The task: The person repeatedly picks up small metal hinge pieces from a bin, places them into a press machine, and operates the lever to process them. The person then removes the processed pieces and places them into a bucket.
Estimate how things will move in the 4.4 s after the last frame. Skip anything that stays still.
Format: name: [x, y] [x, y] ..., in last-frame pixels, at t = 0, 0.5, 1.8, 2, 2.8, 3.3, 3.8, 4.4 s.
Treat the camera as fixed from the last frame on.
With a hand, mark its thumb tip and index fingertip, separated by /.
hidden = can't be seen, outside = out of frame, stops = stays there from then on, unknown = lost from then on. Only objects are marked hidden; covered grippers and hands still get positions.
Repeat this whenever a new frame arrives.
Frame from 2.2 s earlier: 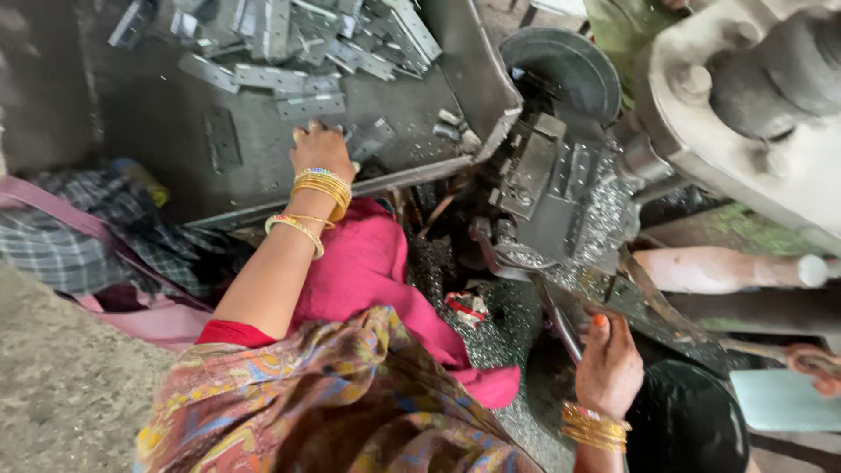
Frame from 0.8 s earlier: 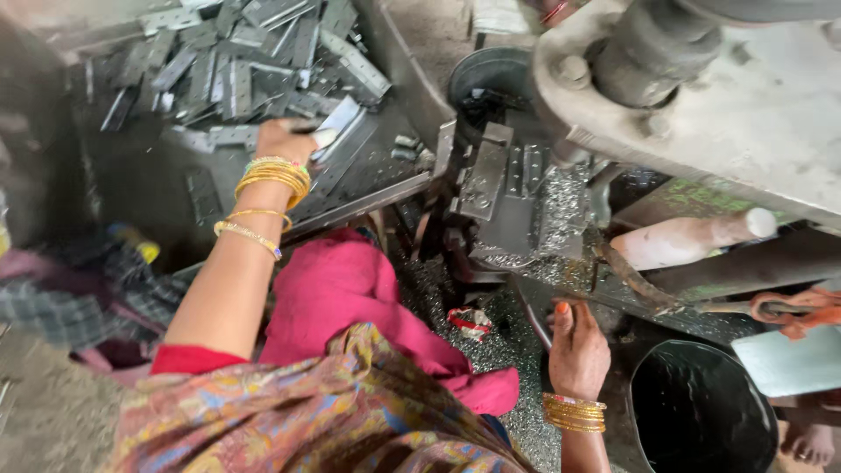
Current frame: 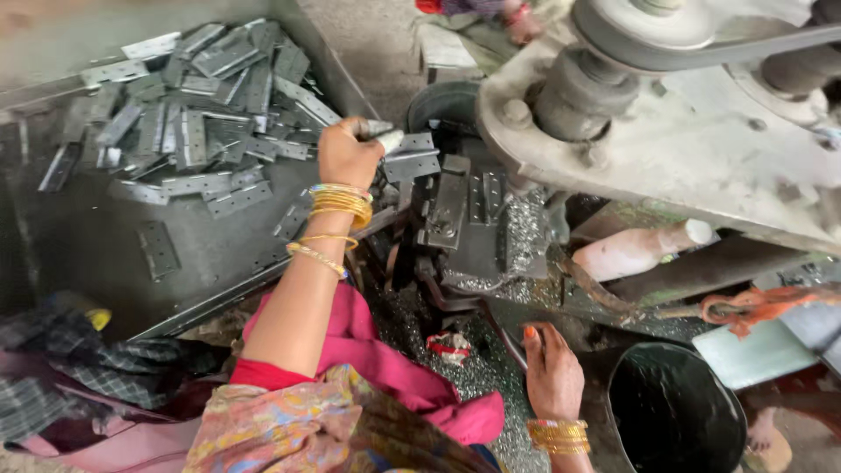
metal press lever: [506, 339] [506, 339] [512, 341] [512, 341] [511, 369] [516, 342] [502, 363] [512, 333]
small stack of steel hinges: [410, 156] [413, 178] [491, 283] [486, 248] [487, 240] [494, 212] [501, 200] hidden
left hand: [391, 133]/[384, 124] [403, 155]/[393, 135] [476, 292]/[473, 282] [477, 267]/[466, 243] [486, 259]/[477, 240] [478, 239]/[475, 238] [481, 230]/[483, 210] [494, 281]/[499, 268]
right hand: [531, 326]/[532, 326] [529, 321]/[532, 321] [505, 311]/[519, 282] [509, 350]/[538, 327] [503, 372]/[526, 376] [509, 368]/[530, 376] [511, 373]/[528, 377] [511, 341]/[534, 346]

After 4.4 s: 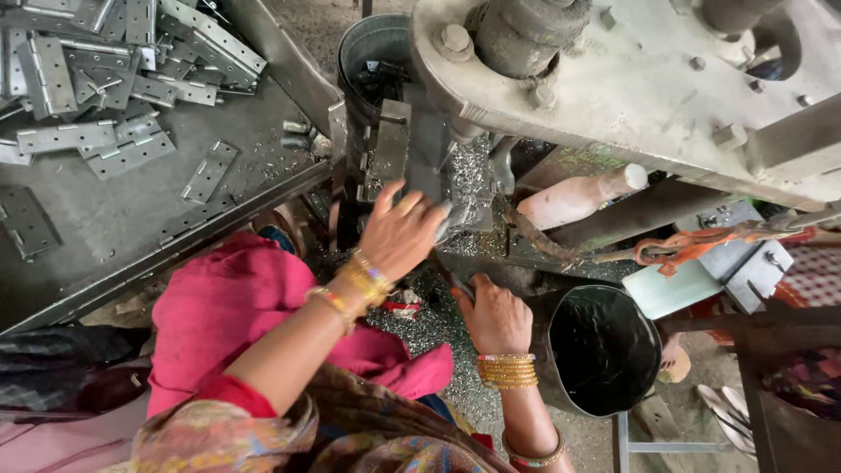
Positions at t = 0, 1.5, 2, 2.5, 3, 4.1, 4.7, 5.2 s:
metal press lever: [455, 281] [478, 293] [466, 310] [482, 289] [465, 302] [471, 275] stops
small stack of steel hinges: hidden [439, 149] [441, 136] [448, 133] hidden hidden hidden hidden
left hand: [434, 229]/[439, 215] [430, 198]/[428, 197] [433, 187]/[431, 176] [440, 177]/[438, 164] [404, 181]/[406, 168] [158, 146]/[119, 130] [199, 152]/[177, 133] [191, 153]/[187, 139]
right hand: [454, 289]/[477, 292] [470, 318]/[491, 326] [470, 316]/[494, 316] [480, 304]/[504, 303] [468, 315]/[486, 308] [512, 268]/[522, 268] [485, 264]/[501, 266] [476, 272]/[495, 271]

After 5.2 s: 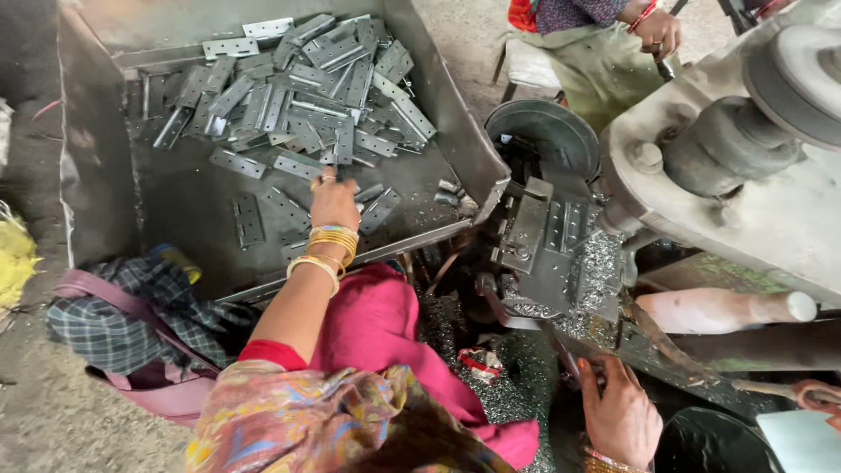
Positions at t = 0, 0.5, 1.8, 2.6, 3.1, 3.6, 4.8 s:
metal press lever: [568, 361] [568, 361] [544, 388] [539, 389] [546, 380] [553, 381] [546, 371]
steel hinge: hidden [491, 293] [541, 273] [547, 255] [555, 236] hidden [554, 252]
left hand: [349, 198]/[351, 187] [482, 312]/[487, 295] [530, 296]/[524, 286] [530, 279]/[529, 271] [533, 271]/[534, 258] [524, 308]/[530, 284] [542, 293]/[528, 280]
right hand: [581, 361]/[599, 365] [485, 334]/[501, 302] [540, 398]/[558, 407] [535, 407]/[551, 419] [537, 409]/[554, 418] [570, 371]/[582, 367] [544, 389]/[559, 400]

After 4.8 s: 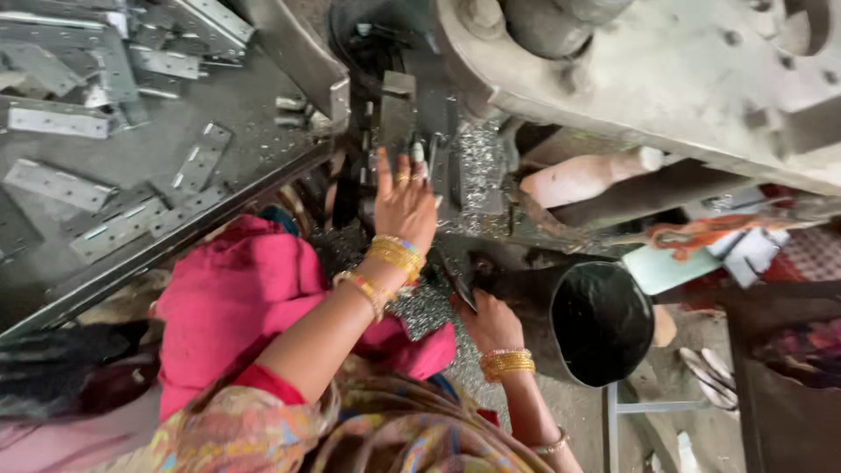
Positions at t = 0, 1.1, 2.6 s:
metal press lever: [459, 286] [448, 300] [474, 301]
steel hinge: [438, 164] [437, 145] [431, 137]
left hand: [436, 211]/[421, 200] [425, 188]/[423, 183] [198, 161]/[191, 152]
right hand: [458, 304]/[476, 308] [468, 309]/[477, 324] [500, 278]/[499, 273]

